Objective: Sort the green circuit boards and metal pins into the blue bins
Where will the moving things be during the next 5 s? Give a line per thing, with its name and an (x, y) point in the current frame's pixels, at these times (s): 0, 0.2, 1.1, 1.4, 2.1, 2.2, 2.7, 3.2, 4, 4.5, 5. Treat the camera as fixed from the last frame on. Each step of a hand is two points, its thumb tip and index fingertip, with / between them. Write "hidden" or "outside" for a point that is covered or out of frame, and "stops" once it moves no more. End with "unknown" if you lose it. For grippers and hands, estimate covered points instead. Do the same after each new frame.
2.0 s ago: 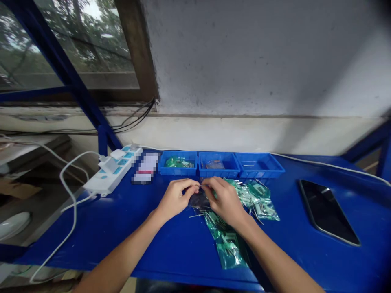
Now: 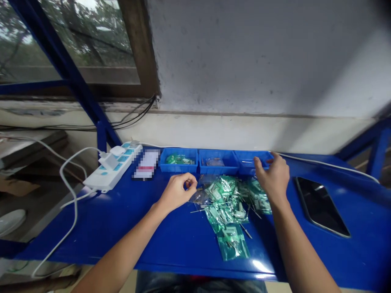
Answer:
small clear bag of metal parts: hidden hidden (202, 190) (203, 182) (202, 177) (204, 176) (200, 173) (195, 176) (216, 161) hidden hidden
small clear bag of metal parts: hidden hidden hidden hidden hidden hidden hidden hidden (203, 184) (200, 180) (211, 170)
left hand: (193, 184)/(195, 186) (190, 185)/(191, 186) (196, 186)/(197, 188) (192, 186)/(195, 187) (196, 179)/(199, 179) (200, 182)/(203, 182) (194, 175)/(196, 175) (193, 171)/(198, 178) (199, 180)/(201, 176) (192, 176)/(192, 178) (195, 184)/(198, 189)
right hand: (254, 158)/(267, 152) (222, 170)/(224, 162) (207, 183)/(206, 182) (209, 176)/(210, 179) (206, 178)/(201, 177) (209, 175)/(203, 177) (204, 184)/(199, 178) (207, 182)/(199, 176) (219, 172)/(214, 172) (208, 175)/(204, 189) (215, 175)/(210, 176)

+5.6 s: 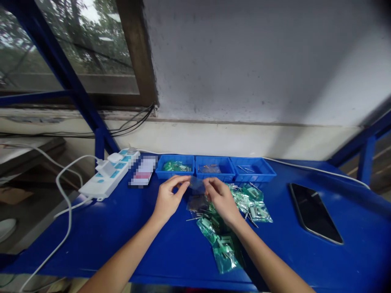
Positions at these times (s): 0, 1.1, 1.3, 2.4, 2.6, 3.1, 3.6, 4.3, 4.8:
small clear bag of metal parts: (197, 184) (211, 169) hidden hidden hidden hidden hidden hidden hidden
small clear bag of metal parts: hidden (198, 192) (198, 188) (196, 182) (196, 181) (198, 181) (203, 185) (211, 168) (211, 168)
small clear bag of metal parts: hidden hidden hidden hidden hidden hidden hidden (191, 190) (198, 182)
left hand: (190, 183)/(192, 178) (194, 186)/(191, 182) (192, 187)/(192, 182) (192, 182)/(199, 180) (192, 182)/(195, 180) (193, 181)/(199, 189) (193, 187)/(201, 183) (188, 190)/(189, 187) (192, 188)/(198, 189)
right hand: (205, 182)/(200, 183) (206, 183)/(203, 181) (206, 183)/(203, 181) (207, 186)/(199, 184) (205, 186)/(199, 184) (204, 183)/(200, 182) (206, 177)/(205, 189) (221, 174)/(220, 168) (202, 181)/(202, 188)

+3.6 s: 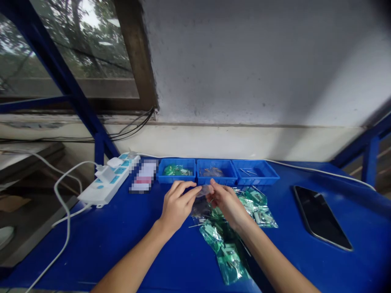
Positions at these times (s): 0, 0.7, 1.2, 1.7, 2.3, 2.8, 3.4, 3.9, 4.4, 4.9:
small clear bag of metal parts: (206, 190) (213, 172) (213, 172) hidden hidden hidden hidden hidden hidden hidden
small clear bag of metal parts: hidden (193, 195) (200, 188) (197, 183) (246, 160) (214, 172) (214, 172) hidden hidden hidden
small clear bag of metal parts: hidden hidden hidden hidden hidden (195, 196) (199, 191) (200, 190) (241, 158) (212, 172)
left hand: (195, 192)/(203, 188) (190, 195)/(191, 191) (195, 194)/(200, 195) (196, 188)/(197, 187) (200, 205)/(201, 197) (193, 202)/(196, 192) (190, 192)/(199, 195) (195, 186)/(196, 186) (202, 206)/(202, 193) (197, 204)/(201, 196)
right hand: (208, 182)/(208, 195) (223, 178)/(222, 172) (205, 187)/(205, 194) (207, 191)/(200, 191) (248, 173)/(249, 169) (230, 184)/(222, 185) (205, 189)/(205, 194) (210, 194)/(203, 190) (243, 165)/(241, 163) unknown

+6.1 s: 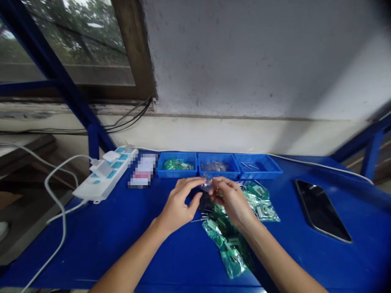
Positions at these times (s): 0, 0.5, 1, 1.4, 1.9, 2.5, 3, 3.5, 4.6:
small clear bag of metal parts: (207, 184) (217, 166) (217, 166) hidden hidden hidden hidden hidden hidden
bagged green circuit board: (213, 230) (213, 230) (214, 206) (214, 190) (177, 153) (179, 165) (179, 165) hidden hidden
bagged green circuit board: hidden hidden hidden hidden (216, 199) (218, 194) (214, 180) (183, 163) (179, 166)
bagged green circuit board: hidden hidden hidden hidden hidden hidden hidden (226, 197) (226, 180)
left hand: (199, 194)/(207, 183) (205, 199)/(208, 200) (210, 206)/(206, 206) (210, 203)/(211, 198) (181, 156)/(182, 150) (206, 187)/(206, 188) (210, 183)/(213, 190) (189, 163)/(186, 152) (214, 184)/(217, 184)
right hand: (213, 178)/(212, 184) (225, 173)/(224, 169) (220, 180)/(218, 184) (214, 182)/(213, 191) (226, 183)/(220, 172) (222, 183)/(220, 181) (220, 185)/(213, 181) (233, 179)/(226, 171) (224, 180)/(220, 178)

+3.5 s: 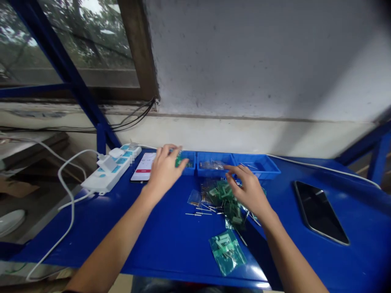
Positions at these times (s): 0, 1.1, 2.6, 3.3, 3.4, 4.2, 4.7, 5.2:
bagged green circuit board: (220, 193) (221, 176) (178, 161) hidden hidden hidden hidden hidden
bagged green circuit board: hidden hidden (217, 168) (166, 124) (175, 144) (178, 161) (178, 161) hidden
bagged green circuit board: hidden hidden hidden hidden (229, 192) (219, 175) (219, 172) (175, 161)
left hand: (187, 159)/(184, 150) (209, 180)/(212, 180) (215, 176)/(218, 181) (158, 132)/(163, 122) (174, 148)/(177, 141) (210, 174)/(217, 183) (208, 181)/(220, 178) (216, 193)/(222, 198)
right hand: (228, 175)/(221, 168) (219, 176)/(215, 175) (225, 173)/(222, 175) (231, 173)/(225, 169) (232, 173)/(227, 168) (229, 178)/(220, 176) (224, 172)/(218, 178) (194, 164)/(192, 144)

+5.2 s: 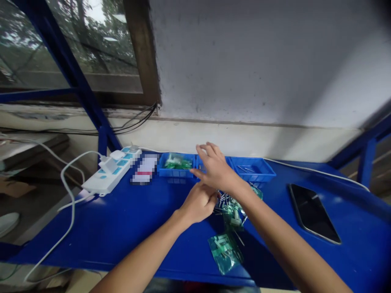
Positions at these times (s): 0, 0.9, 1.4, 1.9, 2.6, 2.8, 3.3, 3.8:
bagged green circuit board: (225, 252) (214, 184) (205, 171) (203, 174) (181, 163) (180, 162) (180, 162) hidden
bagged green circuit board: hidden hidden hidden hidden (241, 199) (240, 197) (216, 180) (219, 179)
left hand: (214, 194)/(221, 199) (207, 182)/(215, 182) (200, 174)/(202, 171) (196, 169)/(202, 178) (193, 171)/(191, 162) (219, 196)/(222, 193) (209, 178)/(216, 187) (205, 182)/(215, 177)
right hand: (194, 165)/(193, 146) (224, 188)/(213, 183) (205, 181)/(204, 176) (212, 181)/(204, 172) (234, 171)/(230, 172) (236, 192)/(234, 189) (225, 183)/(225, 183) (226, 176)/(217, 186)

